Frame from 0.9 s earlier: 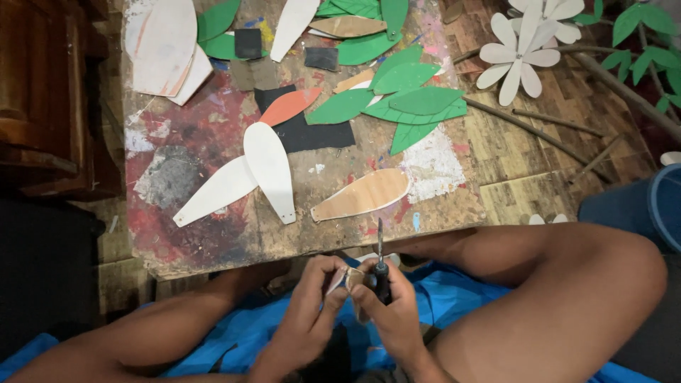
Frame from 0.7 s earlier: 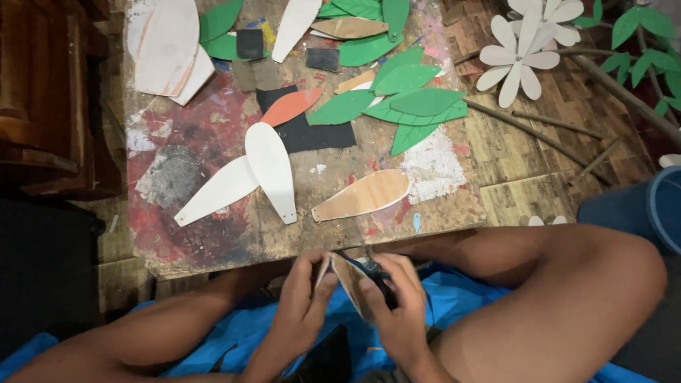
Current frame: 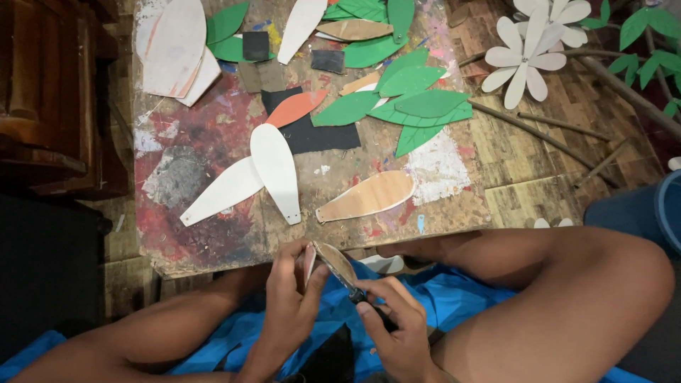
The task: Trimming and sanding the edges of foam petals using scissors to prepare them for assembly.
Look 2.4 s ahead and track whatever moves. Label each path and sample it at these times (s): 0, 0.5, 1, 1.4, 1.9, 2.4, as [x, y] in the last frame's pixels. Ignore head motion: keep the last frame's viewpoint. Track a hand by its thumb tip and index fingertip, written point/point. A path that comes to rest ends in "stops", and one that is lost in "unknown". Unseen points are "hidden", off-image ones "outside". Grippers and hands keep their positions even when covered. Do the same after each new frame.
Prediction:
joined pair of white and tan petals: [328, 264] [330, 262] [316, 245] [319, 237] [334, 224] [321, 209]
left hand: [323, 269]/[312, 246] [326, 281]/[316, 257] [335, 283]/[323, 259] [338, 278]/[317, 255] [337, 270]/[318, 250] [336, 268]/[317, 249]
right hand: [361, 308]/[355, 286] [372, 338]/[360, 305] [386, 337]/[370, 307] [380, 340]/[364, 302] [366, 331]/[359, 298] [359, 334]/[353, 295]

